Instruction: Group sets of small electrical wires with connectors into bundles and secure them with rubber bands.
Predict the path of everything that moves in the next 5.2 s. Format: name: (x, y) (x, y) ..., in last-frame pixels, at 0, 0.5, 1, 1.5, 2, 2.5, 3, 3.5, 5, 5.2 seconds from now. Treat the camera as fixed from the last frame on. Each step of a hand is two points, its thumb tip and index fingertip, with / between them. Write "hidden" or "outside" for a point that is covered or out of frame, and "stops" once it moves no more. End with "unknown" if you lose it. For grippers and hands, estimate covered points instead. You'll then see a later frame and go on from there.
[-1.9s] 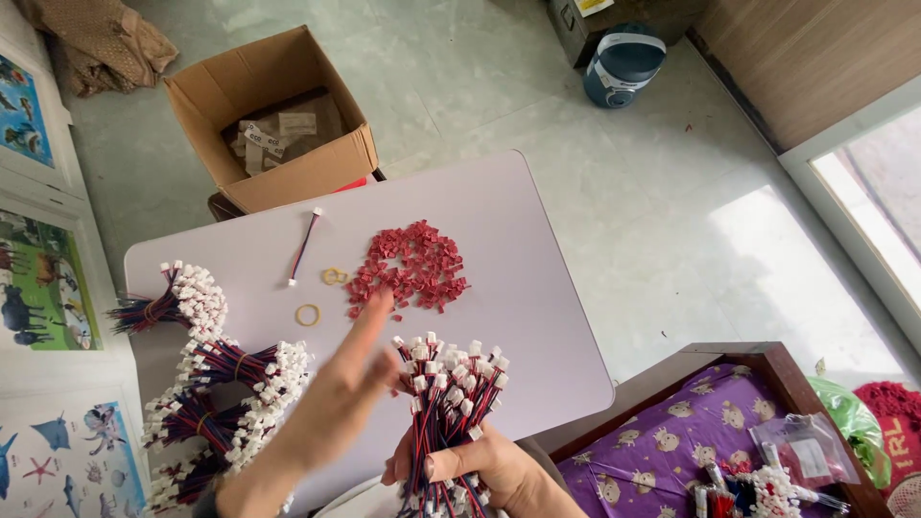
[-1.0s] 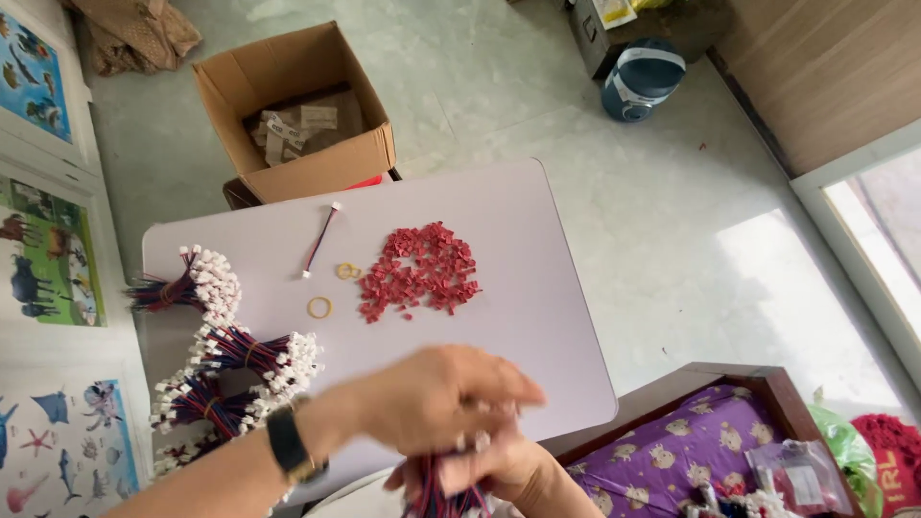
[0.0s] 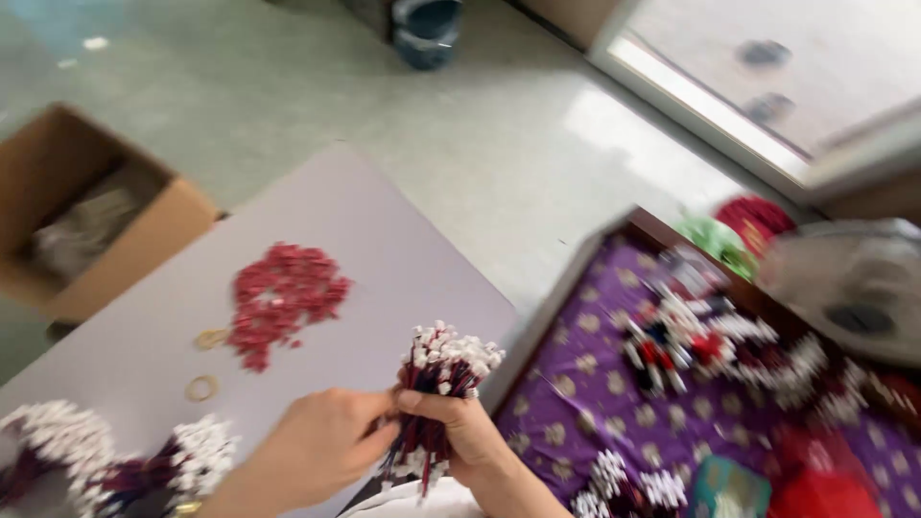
red-blue wire bundle with white connectors: (436, 403) outside (403, 517) (401, 378) (351, 400) (328, 439) (348, 442) (337, 397) (214, 515) (241, 500)
yellow rubber band: (200, 387) (200, 387) (200, 387) hidden hidden hidden (372, 452) (298, 438) hidden hidden
left hand: (388, 434)/(385, 433) (501, 411)/(552, 393) (417, 494)/(422, 491) (175, 399)/(178, 401) (304, 417)/(293, 392) (210, 494)/(195, 509) (374, 505)/(273, 442) outside (222, 398)/(234, 414) (246, 446)/(231, 459)
right hand: (406, 402)/(402, 381) outside outside (379, 382)/(380, 376) (330, 413)/(324, 408) (304, 457)/(299, 449) (359, 472)/(346, 453) (319, 427)/(313, 405) (291, 487)/(238, 427) (346, 459)/(314, 440)

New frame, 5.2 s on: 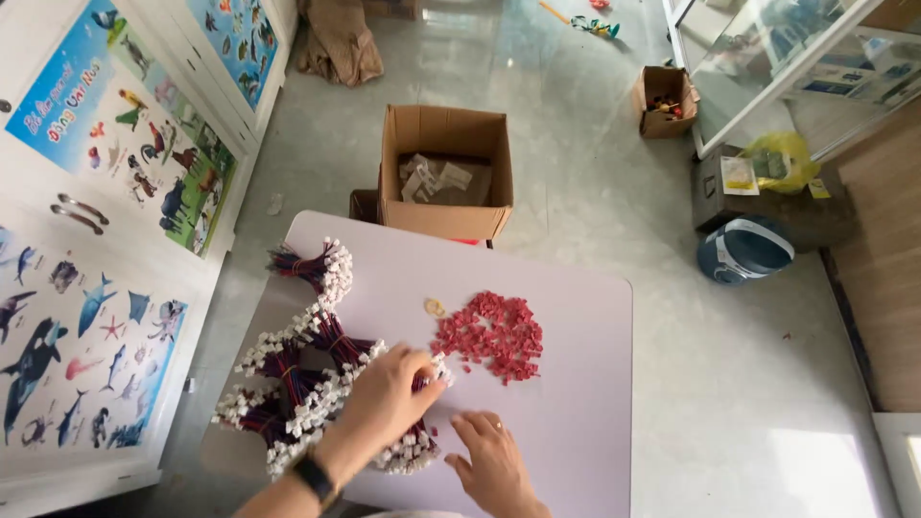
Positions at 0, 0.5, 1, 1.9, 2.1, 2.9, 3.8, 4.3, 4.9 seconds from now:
red-blue wire bundle with white connectors: (412, 414) (413, 308) (386, 269) stops
red-blue wire bundle with white connectors: (341, 342) (341, 342) (352, 361) (552, 437) (559, 434) (531, 411) (563, 428) (557, 481) (563, 439)
yellow rubber band: hidden hidden hidden (558, 432) (566, 430) (534, 405) (558, 415) (557, 423) (557, 431)
left hand: (439, 384)/(425, 380) (426, 299)/(399, 266) (336, 354)/(352, 341) (483, 391)/(470, 331) (493, 378)/(496, 325) (517, 400)/(515, 401) (552, 407)/(522, 388) (526, 355)/(523, 373) (501, 421)/(507, 419)
right hand: (451, 459)/(452, 422) (462, 462)/(469, 426) (591, 460)/(594, 459) (558, 459)/(539, 416) (577, 450)/(550, 416) (536, 423)/(515, 398) (550, 433)/(541, 411) (549, 509)/(519, 450) (565, 444)/(531, 414)

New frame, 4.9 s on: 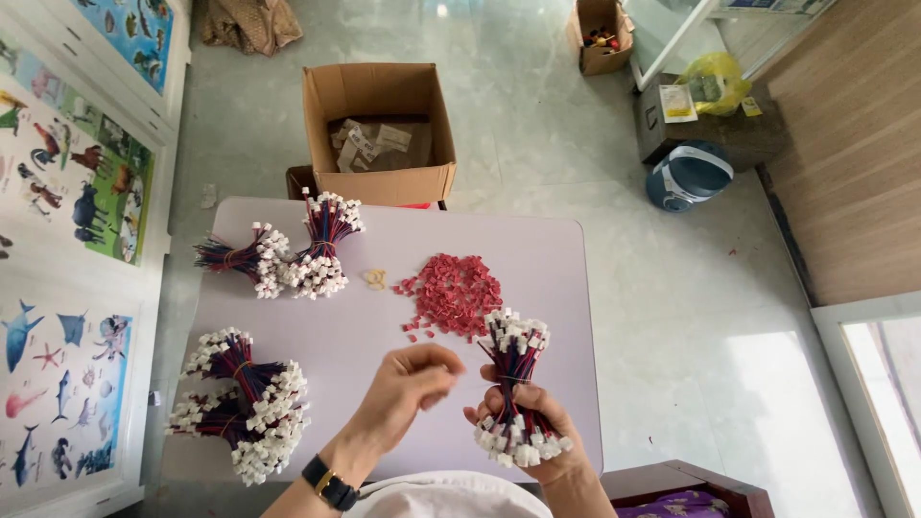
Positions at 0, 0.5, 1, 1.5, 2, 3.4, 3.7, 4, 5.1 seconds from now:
red-blue wire bundle with white connectors: (515, 386) (529, 391) (516, 385) (495, 386) (523, 378) (483, 368) (484, 369) (469, 384) (473, 380)
yellow rubber band: (514, 380) (526, 379) (511, 374) (490, 372) (523, 366) (481, 362) (470, 367) (426, 361) (334, 348)
left hand: (456, 380)/(460, 377) (451, 347)/(472, 364) (470, 375)/(476, 372) (414, 347)/(423, 347) (453, 397)/(457, 401) (458, 374)/(462, 359) (430, 352)/(464, 339) (420, 355)/(414, 284) (234, 272)/(244, 261)
right hand: (522, 391)/(488, 368) (536, 387)/(475, 334) (532, 383)/(507, 396) (510, 380)/(459, 365) (535, 372)/(493, 352) (497, 382)/(467, 355) (463, 389)/(453, 351) (456, 417)/(455, 381) (469, 358)/(465, 357)

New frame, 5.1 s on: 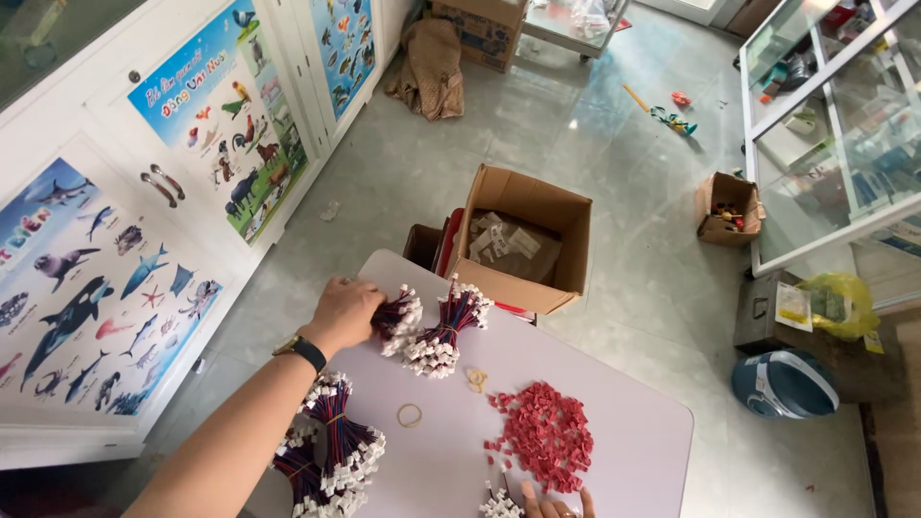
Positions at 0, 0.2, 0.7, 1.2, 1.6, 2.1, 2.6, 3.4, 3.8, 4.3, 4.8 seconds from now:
red-blue wire bundle with white connectors: (521, 511) (508, 510) outside outside outside stops
wire bundle with white connectors at one end: (389, 317) (373, 282) (362, 301) (357, 309) (461, 411) stops
red-blue wire bundle with white connectors: (338, 429) (338, 429) (338, 429) (338, 429) (338, 429) (347, 427) (417, 487) stops
red-blue wire bundle with white connectors: (305, 478) (305, 478) (305, 478) (305, 478) (305, 478) (339, 479) outside stops
left hand: (363, 317)/(374, 310) (376, 307)/(350, 308) (453, 338)/(450, 292) (363, 282)/(343, 261) (302, 402)/(327, 348) (341, 507)/(364, 423) (530, 477)/(530, 482) outside outside outside outside
right hand: (531, 490)/(529, 487) (531, 492)/(529, 488) (533, 517)/(531, 503) outside/(537, 517) outside outside outside outside outside outside outside

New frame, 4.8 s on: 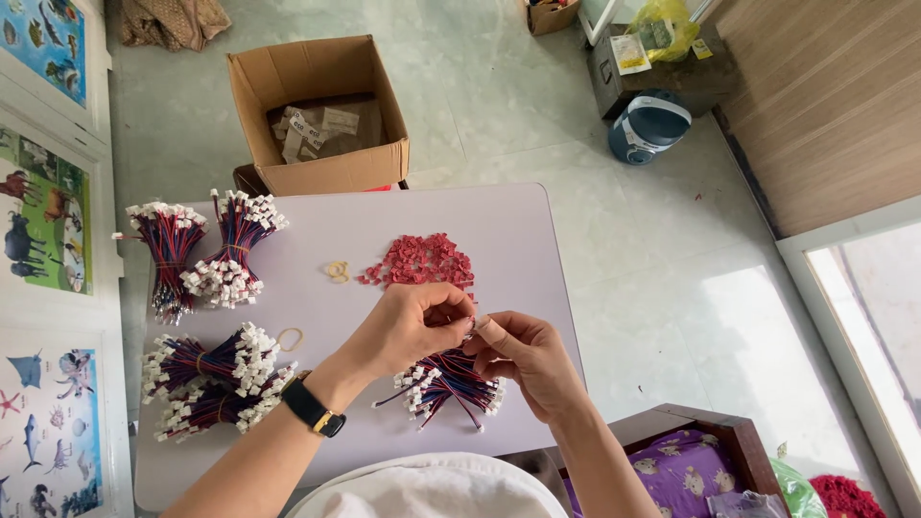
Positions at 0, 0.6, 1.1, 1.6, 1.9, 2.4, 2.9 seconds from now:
single wire with white connectors: (422, 368) (421, 365) (348, 284) (358, 272) (376, 282) (415, 319) (418, 325)
single wire with white connectors: hidden hidden (408, 391) (397, 367) (393, 346) (438, 336) (440, 340)
left hand: (467, 330)/(471, 323) (463, 333)/(469, 326) (378, 293)/(374, 288) (359, 276)/(354, 275) (394, 299)/(392, 294) (433, 325)/(442, 316) (444, 336)/(438, 340)
right hand: (483, 320)/(473, 331) (472, 319)/(464, 328) (428, 403)/(422, 357) (436, 359)/(431, 354) (435, 317)/(429, 328) (451, 327)/(443, 326) (451, 323)/(444, 333)

